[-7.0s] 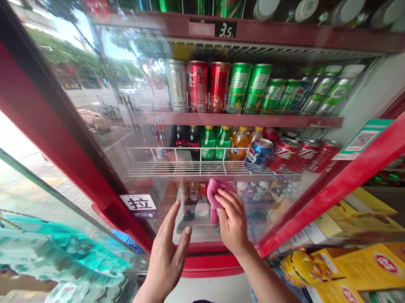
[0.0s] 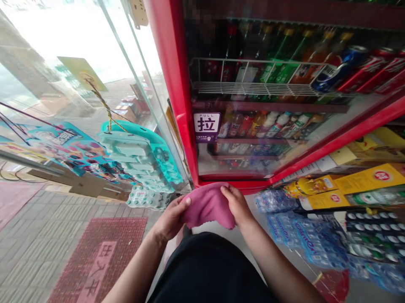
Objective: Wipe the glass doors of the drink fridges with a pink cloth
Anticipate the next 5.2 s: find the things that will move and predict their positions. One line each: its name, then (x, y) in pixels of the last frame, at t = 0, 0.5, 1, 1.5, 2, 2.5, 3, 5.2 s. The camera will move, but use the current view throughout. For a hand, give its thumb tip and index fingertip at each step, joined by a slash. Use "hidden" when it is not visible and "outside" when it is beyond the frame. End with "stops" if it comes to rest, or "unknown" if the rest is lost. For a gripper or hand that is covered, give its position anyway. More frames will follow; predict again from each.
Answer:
pink cloth: (208, 206) (199, 204) (198, 201) (195, 205) (171, 208) (173, 203) (166, 200) hidden
red-framed glass fridge door: (269, 93) (269, 93) (269, 93) (269, 93) (269, 93) (269, 93) (269, 93) (345, 251)
left hand: (196, 202)/(196, 203) (185, 197)/(182, 189) (188, 212)/(189, 199) (180, 202)/(177, 199) (160, 195)/(180, 195) (160, 196)/(174, 192) (166, 194)/(170, 191) unknown
right hand: (220, 186)/(218, 190) (215, 196)/(215, 186) (211, 210)/(208, 196) (201, 200)/(207, 201) (165, 241)/(164, 214) (177, 199)/(175, 196) (183, 161)/(187, 155) outside/(256, 286)

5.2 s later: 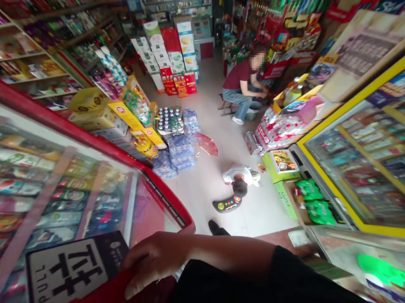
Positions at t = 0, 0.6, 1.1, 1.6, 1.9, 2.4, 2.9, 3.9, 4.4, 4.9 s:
pink cloth: hidden hidden (158, 240) (132, 233) (128, 228) (132, 215) (149, 189) (139, 175) (135, 168) (133, 146)
red-framed glass fridge door: (79, 206) (110, 150) (128, 100) (127, 86) (132, 82) (137, 78) (139, 79) (157, 88) (148, 89) (133, 86)
right hand: outside/(123, 282) (200, 181)/(188, 174) (206, 143)/(213, 122) (215, 110)/(218, 109) (215, 99)/(219, 100) (214, 90)/(217, 92) (212, 86)/(215, 87) (216, 87)/(216, 90) (215, 83)/(214, 92) unknown

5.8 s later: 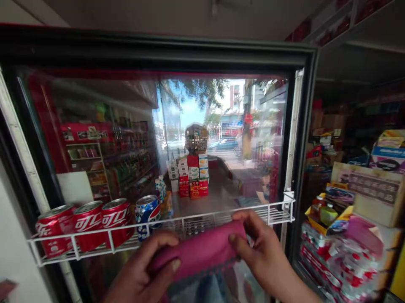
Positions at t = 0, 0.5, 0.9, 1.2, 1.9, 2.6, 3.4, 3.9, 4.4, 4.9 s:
pink cloth: (201, 250) (213, 130) (209, 132) (208, 141) (244, 78) (250, 119) (258, 102) (254, 138) (252, 160) (246, 95)
left hand: (177, 259)/(174, 249) (197, 127)/(199, 131) (200, 149)/(207, 130) (204, 165)/(207, 144) (243, 103)/(242, 79) (248, 141)/(249, 120) (258, 123)/(263, 103) (254, 160)/(260, 142) (251, 183)/(258, 164) (245, 124)/(245, 98)
right hand: (230, 231)/(233, 224) (234, 124)/(229, 125) (219, 154)/(212, 132) (213, 166)/(212, 143) (243, 104)/(248, 79) (251, 144)/(254, 121) (263, 125)/(268, 102) (265, 158)/(268, 137) (271, 179)/(265, 164) (252, 122)/(254, 98)

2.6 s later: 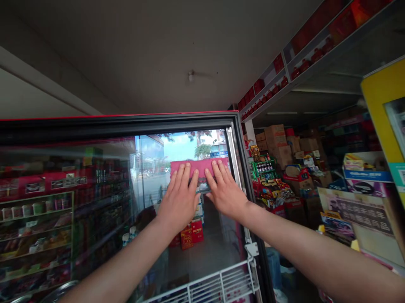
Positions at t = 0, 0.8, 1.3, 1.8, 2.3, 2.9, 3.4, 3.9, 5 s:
pink cloth: (200, 168) (204, 153) (208, 186) (211, 210) (190, 150) (180, 168) (180, 209) (164, 174) (146, 183)
left hand: (198, 192)/(197, 171) (206, 173)/(208, 155) (211, 212)/(214, 191) (211, 241)/(216, 216) (192, 176)/(189, 153) (182, 194)/(180, 172) (180, 242)/(181, 216) (166, 204)/(163, 179) (142, 209)/(144, 187)
right hand: (206, 192)/(204, 170) (215, 172)/(214, 152) (224, 206)/(219, 186) (235, 232)/(223, 214) (201, 173)/(198, 151) (193, 191)/(189, 167) (199, 234)/(189, 215) (179, 197)/(172, 176) (158, 203)/(153, 184)

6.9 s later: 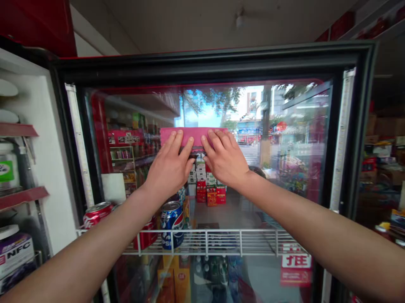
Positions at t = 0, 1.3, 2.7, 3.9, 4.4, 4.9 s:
pink cloth: (194, 137) (167, 89) (159, 178) (135, 126) (134, 170) (124, 153)
left hand: (192, 160)/(192, 140) (167, 114)/(165, 92) (157, 203)/(157, 181) (132, 146)/(132, 127) (126, 190)/(132, 174) (121, 177)/(120, 156)
right hand: (204, 158)/(201, 138) (179, 108)/(176, 89) (173, 193)/(169, 183) (149, 140)/(144, 127) (146, 185)/(146, 177) (136, 167)/(134, 157)

